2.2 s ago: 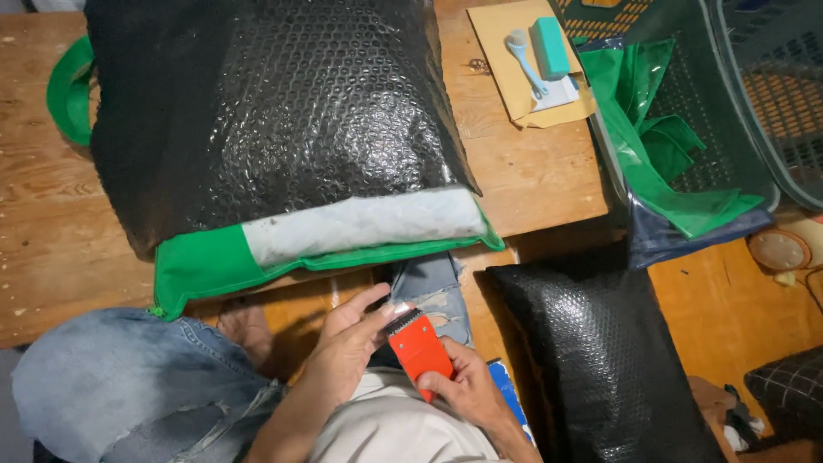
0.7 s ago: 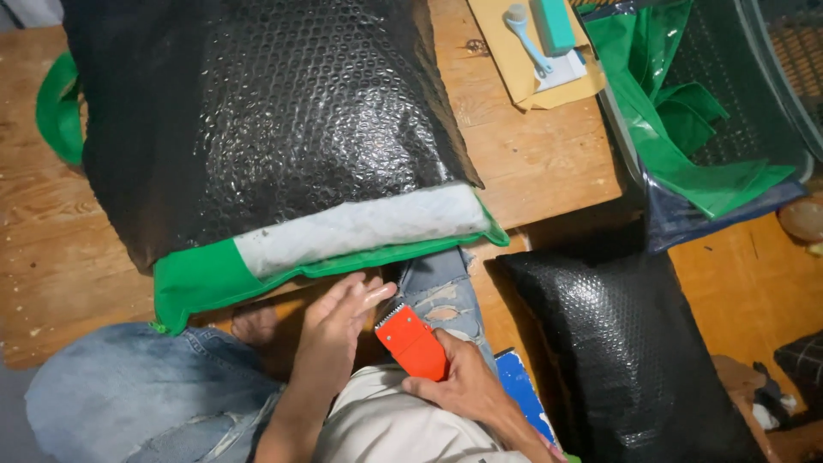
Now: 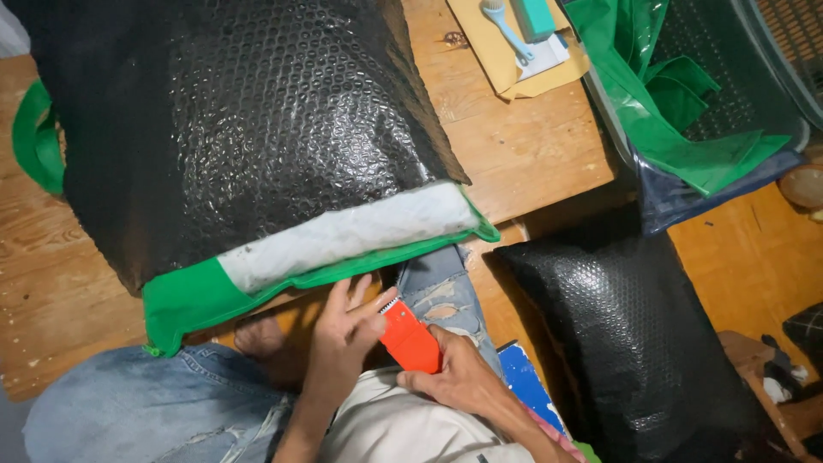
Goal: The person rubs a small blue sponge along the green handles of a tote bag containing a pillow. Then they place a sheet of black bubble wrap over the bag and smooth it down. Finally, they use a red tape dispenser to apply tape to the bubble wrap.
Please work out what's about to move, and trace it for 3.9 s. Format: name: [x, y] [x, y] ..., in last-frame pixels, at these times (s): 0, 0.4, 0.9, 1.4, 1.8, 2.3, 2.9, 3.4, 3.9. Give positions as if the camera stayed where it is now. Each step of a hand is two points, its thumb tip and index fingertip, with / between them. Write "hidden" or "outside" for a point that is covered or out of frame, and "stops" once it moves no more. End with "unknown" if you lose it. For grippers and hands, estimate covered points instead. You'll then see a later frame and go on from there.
red tape dispenser: [409, 338] [407, 337] [408, 349] [404, 350] [402, 346] [406, 344] [519, 273] [561, 109] [557, 106]
left hand: [381, 316]/[361, 279] [340, 337]/[342, 269] [304, 295]/[327, 271] [285, 290]/[367, 273] [286, 290]/[347, 261] [388, 327]/[358, 271] [397, 342]/[350, 272] [378, 355]/[346, 277] [290, 321]/[351, 251]
right hand: [400, 378]/[410, 357] [398, 379]/[412, 360] [406, 390]/[410, 362] [402, 391]/[407, 366] [401, 386]/[410, 366] [396, 379]/[408, 363] [500, 303]/[519, 276] [533, 131]/[556, 131] [548, 123]/[581, 108]

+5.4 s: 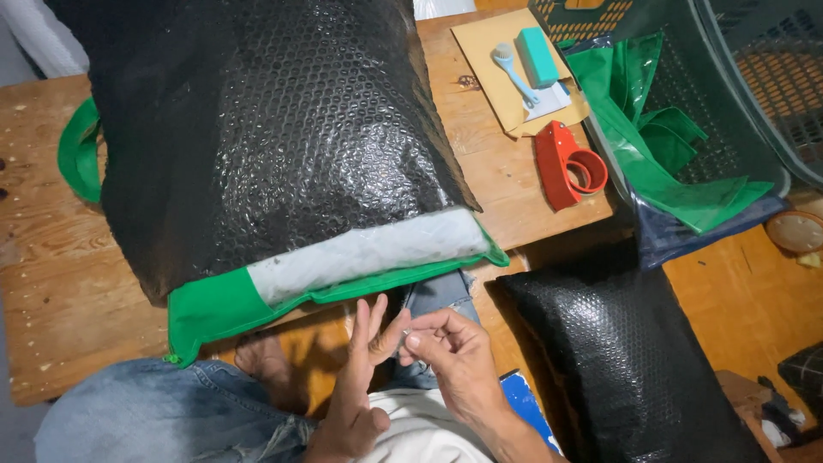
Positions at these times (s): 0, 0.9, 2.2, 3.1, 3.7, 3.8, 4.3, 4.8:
piece of clear tape: [404, 336] [419, 355] [375, 325] [378, 329] [381, 286] [367, 286] [350, 259] [347, 236]
left hand: [378, 422]/[360, 304] [383, 412]/[318, 314] [353, 324]/[311, 291] [362, 328]/[320, 291] [311, 213]/[326, 194] [332, 198]/[346, 182] [341, 212]/[358, 198] [335, 201]/[359, 205]
right hand: [408, 337]/[409, 331] [421, 359]/[427, 349] [405, 323]/[381, 314] [385, 334]/[389, 340] [403, 321]/[386, 298] [390, 321]/[373, 296] [370, 293]/[357, 264] [369, 279]/[355, 248]

